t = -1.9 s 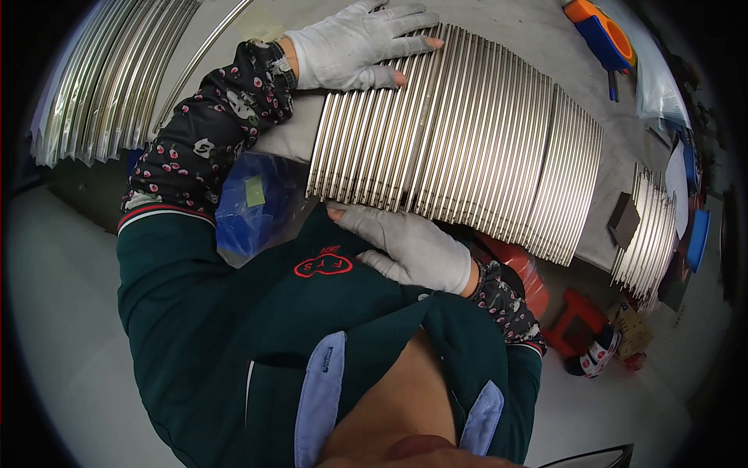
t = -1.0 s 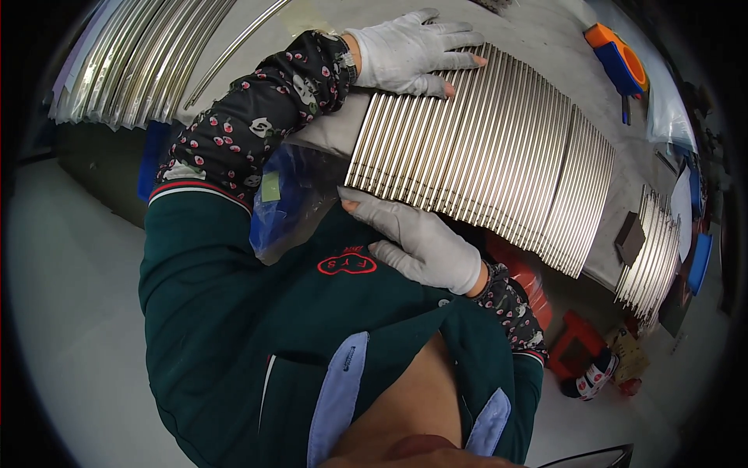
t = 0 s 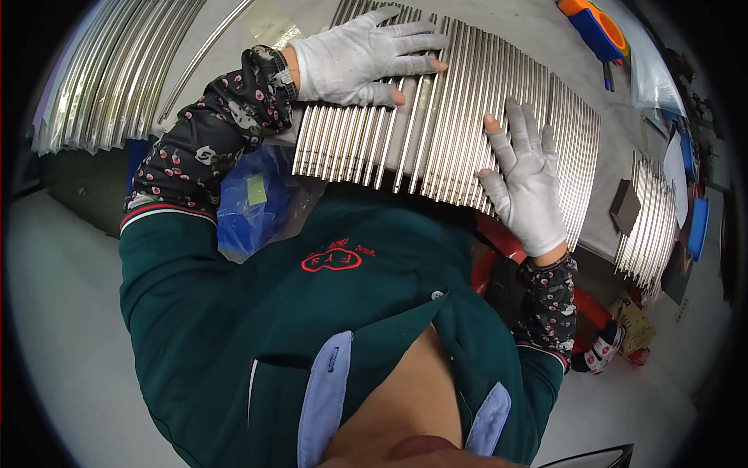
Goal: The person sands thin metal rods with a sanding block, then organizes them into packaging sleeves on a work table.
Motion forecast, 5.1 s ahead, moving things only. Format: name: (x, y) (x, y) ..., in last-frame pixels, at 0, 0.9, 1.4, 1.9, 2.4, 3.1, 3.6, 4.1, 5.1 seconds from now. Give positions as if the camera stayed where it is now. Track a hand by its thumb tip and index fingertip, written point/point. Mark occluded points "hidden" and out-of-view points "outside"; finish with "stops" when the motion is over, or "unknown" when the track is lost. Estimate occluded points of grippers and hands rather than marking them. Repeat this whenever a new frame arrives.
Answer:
large row of thin metal rods: (456, 117) (467, 138) (474, 137) (485, 140) (486, 139) (451, 138) (497, 135) (514, 116) (510, 119)
left hand: (404, 103)/(446, 59) (416, 128)/(462, 75) (415, 124)/(468, 82) (420, 124)/(464, 79) (426, 124)/(473, 81) (462, 164)/(525, 124) (439, 147)/(488, 103) (392, 92)/(424, 44) (385, 69)/(403, 14)
right hand: (475, 170)/(486, 114) (479, 173)/(504, 115) (521, 178)/(552, 140) (579, 200)/(602, 175) (545, 197)/(576, 162) (549, 211)/(584, 173) (517, 214)/(546, 159) (520, 218)/(545, 144) (559, 212)/(592, 170)

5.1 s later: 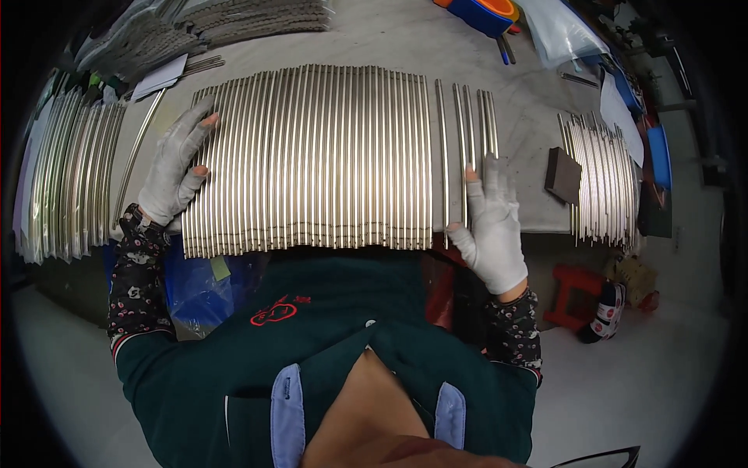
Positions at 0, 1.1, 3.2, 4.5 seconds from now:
large row of thin metal rods: (331, 161) (329, 164) (306, 163) (294, 166)
right hand: (440, 224)/(472, 162) (446, 210)/(452, 198) (400, 226)/(391, 206) (366, 228)/(345, 202)

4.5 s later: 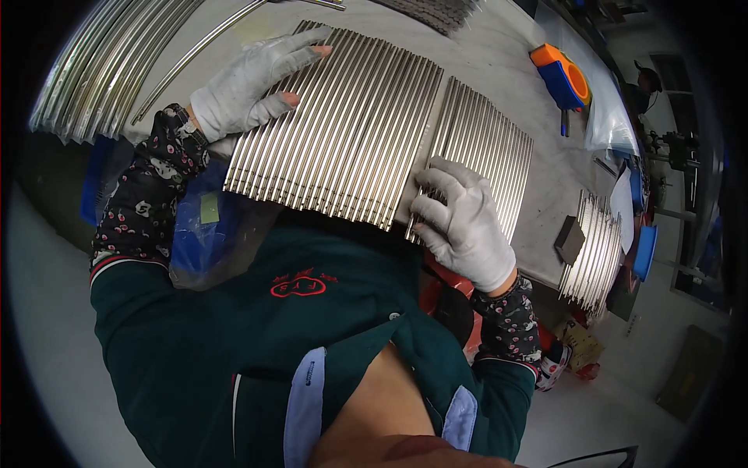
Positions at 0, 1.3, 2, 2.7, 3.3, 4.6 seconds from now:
large row of thin metal rods: (383, 146) (392, 143) (397, 141) (403, 131) (401, 127) (405, 125)
left hand: (292, 113)/(326, 49) (299, 107)/(334, 44) (302, 106)/(336, 42) (302, 106)/(337, 43) (306, 105)/(340, 44) (303, 65)/(341, 33)
right hand: (417, 227)/(413, 198) (378, 217)/(365, 182) (363, 207)/(354, 172) (337, 201)/(323, 167) (319, 190)/(307, 161) (279, 180)/(248, 145)

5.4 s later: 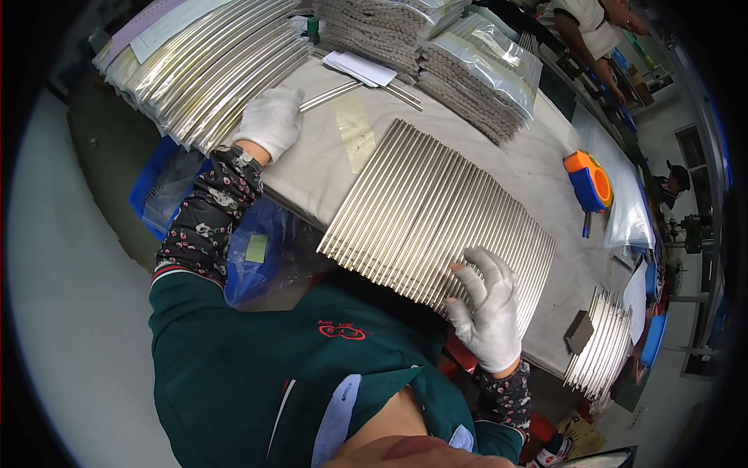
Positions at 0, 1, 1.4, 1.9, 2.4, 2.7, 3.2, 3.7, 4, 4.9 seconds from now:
brown sanding block: (579, 332) (581, 325) (597, 270) (586, 254) stops
large row of thin metal rods: (438, 222) (425, 238) (426, 239) (421, 237) (433, 251) (454, 256) (475, 271) (515, 279) (515, 279) (503, 293)
pair of thin metal rods: (306, 105) (322, 170) hidden hidden hidden hidden hidden hidden hidden hidden
pair of thin metal rods: hidden hidden (593, 325) (582, 323) (541, 323) (537, 329) (538, 326) (538, 308) (536, 310) (527, 315)
left hand: (300, 112)/(297, 101) (332, 137)/(335, 121) (327, 137)/(329, 122) (335, 119)/(337, 100) (537, 272)/(566, 258) (538, 279)/(564, 260) (537, 284)/(563, 268) (516, 368)/(520, 364) (593, 371)/(600, 369) (544, 281)/(561, 263)
right hand: (447, 302)/(458, 269) (571, 329)/(593, 320) (609, 299)/(632, 292) (570, 342)/(573, 346) (545, 355)/(551, 352) (521, 383)/(519, 374) (519, 371)/(520, 365) (517, 374)/(521, 365) (531, 381)/(532, 372) (503, 354)/(508, 344)

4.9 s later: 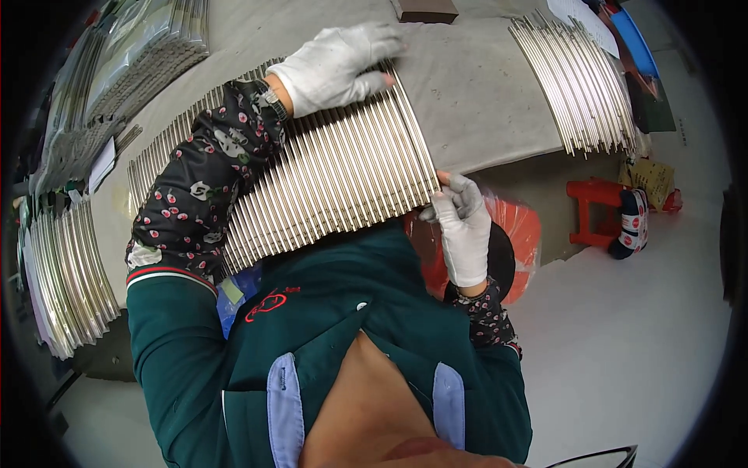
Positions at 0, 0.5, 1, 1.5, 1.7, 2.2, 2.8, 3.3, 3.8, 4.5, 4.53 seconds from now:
brown sanding block: (425, 9) (425, 9) (425, 9) (411, 4) (495, 52) (448, 218) (444, 207) (417, 243) (430, 213) (395, 242) (395, 237)
large row of thin metal rods: (292, 170) (297, 165) (278, 156) (268, 152) (285, 151) (289, 160) (288, 160) (280, 158) stops
left hand: (392, 79)/(398, 42) (391, 104)/(409, 61) (375, 109)/(398, 61) (385, 151)/(416, 101) (399, 137)/(429, 93) (421, 135)/(443, 93) (422, 127)/(445, 90) stops
right hand: (435, 192)/(437, 174) (435, 204)/(430, 209) (472, 167)/(473, 166) (421, 16)/outside (473, 59)/(488, 20) (429, 231)/(453, 204) (416, 226)/(459, 216) (422, 237)/(411, 244) (428, 220)/(414, 231) (396, 245)/(374, 256) (393, 251)/(369, 262)

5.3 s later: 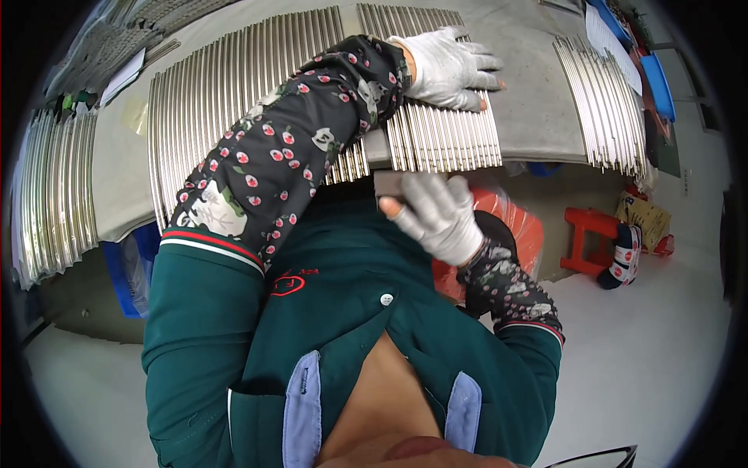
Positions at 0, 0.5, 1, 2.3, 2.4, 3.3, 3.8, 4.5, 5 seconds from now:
brown sanding block: (403, 191) (392, 212) (349, 202) (301, 218) (298, 214) (297, 225) (295, 219) (301, 231) (300, 236)
large row of thin metal rods: (330, 97) (312, 101) (298, 112) (286, 107) (284, 108) (280, 104) (281, 106) (285, 107) (273, 111)
left hand: (480, 105)/(502, 80) (461, 97)/(491, 61) (347, 102)/(375, 49) (360, 90)/(385, 50) (361, 90)/(386, 50) (356, 90)/(382, 46) (359, 90)/(383, 48) (357, 89)/(381, 44) (334, 88)/(354, 24)
right hand: (401, 207)/(388, 193) (389, 228)/(374, 216) (352, 219)/(327, 214) (311, 227)/(279, 229) (308, 229)/(278, 232) (315, 233)/(279, 231) (319, 232)/(282, 220) (321, 242)/(287, 235) (318, 243)/(284, 238)

